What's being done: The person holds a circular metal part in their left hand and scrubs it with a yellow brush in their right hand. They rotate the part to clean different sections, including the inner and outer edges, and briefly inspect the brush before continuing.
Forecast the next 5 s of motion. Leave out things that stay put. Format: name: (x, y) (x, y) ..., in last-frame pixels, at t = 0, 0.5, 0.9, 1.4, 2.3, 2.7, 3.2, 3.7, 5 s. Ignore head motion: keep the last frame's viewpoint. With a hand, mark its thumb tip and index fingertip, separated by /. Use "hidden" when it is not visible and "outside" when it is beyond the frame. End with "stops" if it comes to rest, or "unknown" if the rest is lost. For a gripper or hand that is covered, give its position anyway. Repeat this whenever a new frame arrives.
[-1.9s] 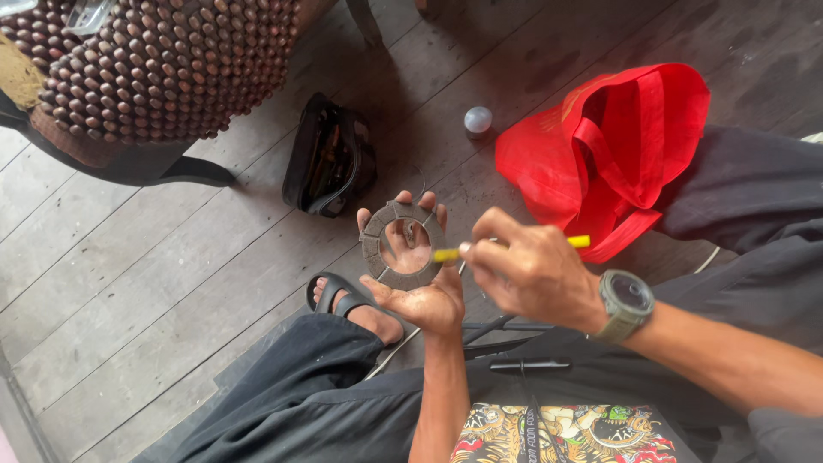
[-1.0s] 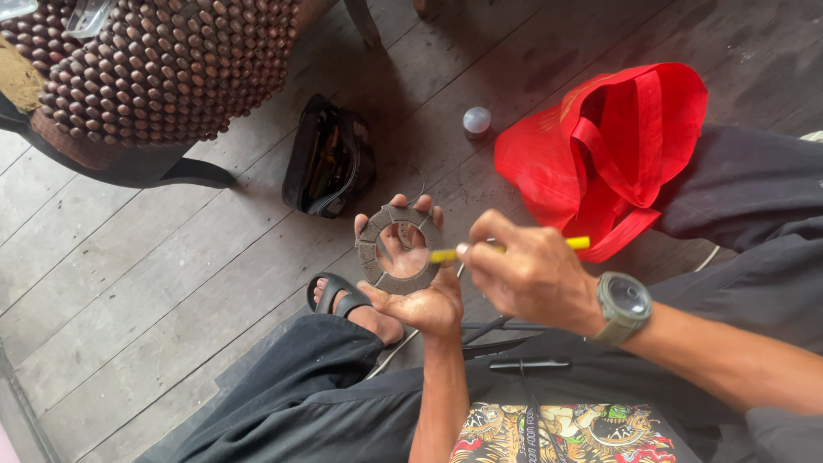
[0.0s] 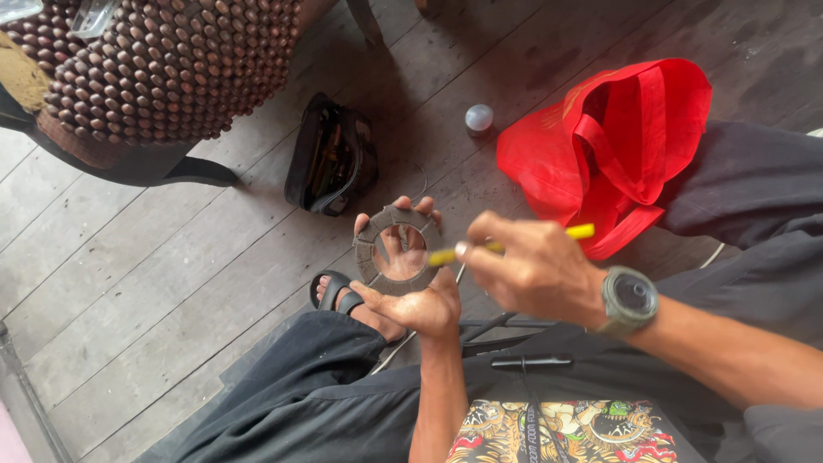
segmented metal ring: (399, 251) (398, 251) (398, 250) (401, 251) (405, 253) (413, 253) (424, 247) (435, 247) (453, 245)
yellow wire brush: (504, 246) (495, 264) (510, 242) (510, 241) (513, 232) (512, 246) (522, 186) (537, 166) (519, 217)
left hand: (350, 285)/(358, 222) (350, 285)/(358, 224) (349, 281)/(359, 221) (347, 279)/(363, 216) (350, 280)/(373, 215) (359, 279)/(384, 214) (367, 258)/(398, 203) (372, 257)/(414, 201) (402, 254)/(450, 205)
right hand: (466, 257)/(477, 267) (457, 278)/(471, 289) (474, 252)/(485, 262) (474, 252)/(486, 263) (479, 243)/(490, 253) (478, 261)/(487, 274) (514, 188)/(513, 185) (528, 167)/(531, 163) (482, 222)/(474, 225)

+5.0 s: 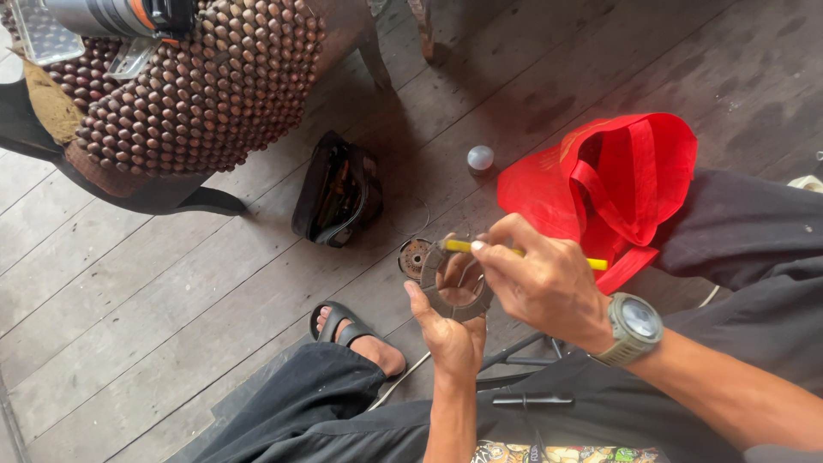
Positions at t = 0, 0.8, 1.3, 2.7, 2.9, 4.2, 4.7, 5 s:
segmented metal ring: (457, 279) (428, 279) (433, 281) (440, 269) (441, 269) (476, 280) (480, 292) (483, 294)
yellow wire brush: (521, 255) (525, 254) (526, 257) (504, 250) (505, 246) (513, 238) (510, 247) (507, 248)
left hand: (407, 287)/(455, 240) (372, 294)/(418, 240) (382, 295)/(410, 244) (388, 281)/(407, 240) (392, 280)/(408, 241) (448, 259)/(451, 259) (403, 261)/(448, 256) (409, 257)/(453, 254)
right hand: (486, 258)/(478, 260) (496, 258)/(488, 262) (492, 262)/(486, 264) (487, 268)/(480, 244) (479, 261)/(475, 247) (497, 258)/(489, 251) (502, 267)/(493, 266) (503, 267)/(491, 267)

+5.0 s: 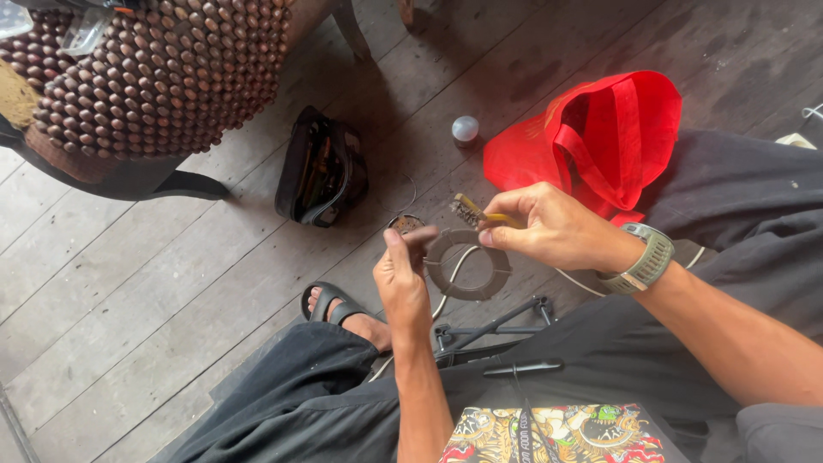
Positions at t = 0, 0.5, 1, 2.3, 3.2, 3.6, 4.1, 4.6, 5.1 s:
segmented metal ring: (467, 265) (479, 274) (465, 255) (475, 267) (479, 265) (452, 216) (425, 238) (439, 242) (448, 249)
yellow wire brush: (490, 217) (490, 224) (493, 212) (494, 216) (495, 218) (494, 210) (480, 227) (490, 249) (499, 245)
left hand: (390, 231)/(435, 226) (472, 241)/(473, 235) (439, 231)/(433, 214) (424, 224)/(465, 250) (449, 231)/(447, 214) (405, 231)/(399, 212) (374, 245)/(398, 193) (382, 246)/(421, 192) (402, 245)/(444, 199)
right hand: (486, 237)/(474, 238) (486, 244)/(472, 245) (482, 238)/(473, 232) (475, 246)/(476, 247) (490, 244)/(484, 246) (483, 224)/(489, 223) (479, 243)/(467, 226) (458, 271)/(456, 272) (462, 256)/(478, 268)

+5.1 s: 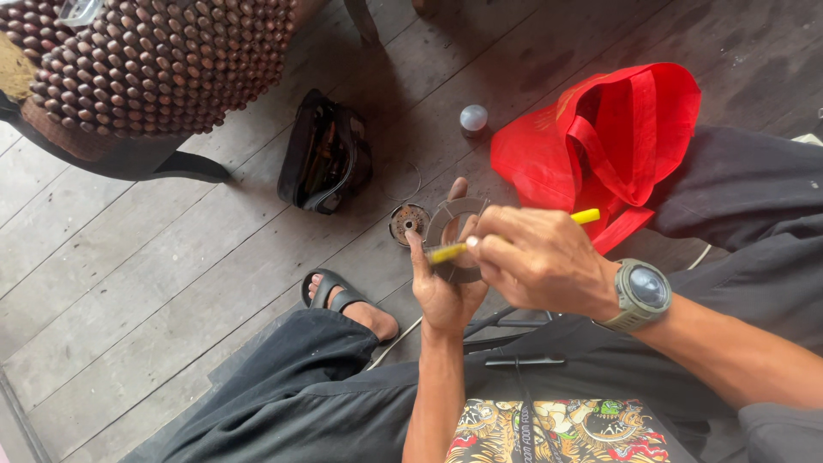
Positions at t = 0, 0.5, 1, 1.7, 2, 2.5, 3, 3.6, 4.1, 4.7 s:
segmented metal ring: (455, 239) (464, 245) (462, 245) (456, 237) (456, 236) (453, 240) (458, 247) (454, 245) (465, 252) (461, 245)
yellow wire brush: (511, 237) (523, 215) (519, 217) (504, 245) (506, 236) (521, 213) (522, 226) (528, 222) (559, 224) (521, 222)
left hand: (409, 234)/(453, 188) (410, 234)/(465, 184) (413, 235)/(460, 189) (400, 244)/(452, 188) (394, 244)/(461, 196) (383, 257)/(442, 188) (407, 242)/(461, 196) (406, 245)/(437, 192) (418, 258)/(452, 202) (413, 243)/(449, 223)
right hand: (473, 246)/(488, 259) (483, 220)/(503, 234) (479, 221)/(497, 233) (470, 244)/(486, 255) (470, 241)/(483, 253) (480, 216)/(498, 228) (484, 234)/(486, 234) (484, 233)/(502, 239) (510, 232)/(524, 240) (475, 234)/(494, 242)

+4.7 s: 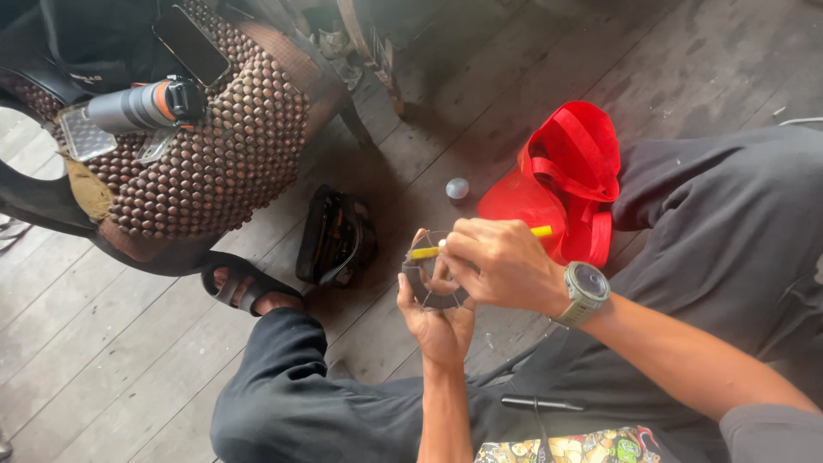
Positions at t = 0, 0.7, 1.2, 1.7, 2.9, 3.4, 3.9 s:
yellow wire brush: (477, 243) (472, 256) (477, 255) (478, 260) (474, 259) (476, 260) (468, 275)
right hand: (444, 259)/(460, 263) (440, 270)/(452, 273) (443, 270)/(456, 273) (440, 273)/(456, 278) (442, 270)/(441, 264) (440, 271)/(456, 280) (430, 290)/(448, 298)

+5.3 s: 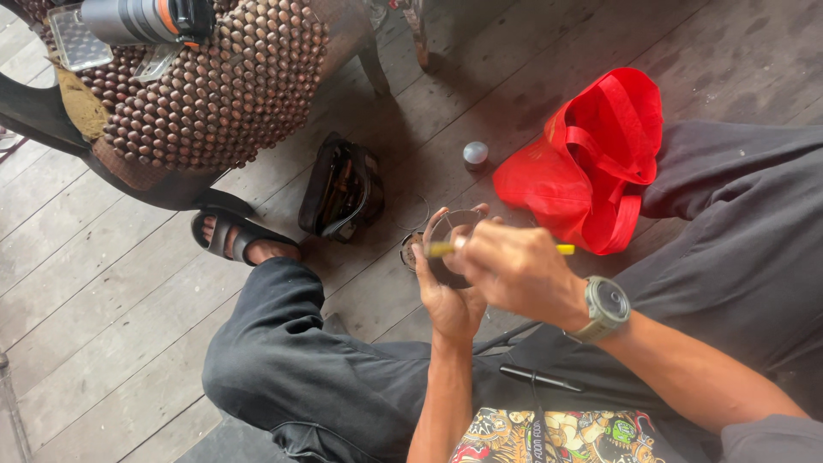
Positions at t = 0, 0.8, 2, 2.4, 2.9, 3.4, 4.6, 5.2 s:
right hand: (458, 251)/(469, 262) (468, 241)/(476, 247) (468, 238)/(476, 245) (457, 259)/(463, 268) (466, 247)/(476, 258) (468, 242)/(477, 241) (453, 256)/(458, 264) (457, 261)/(462, 272)

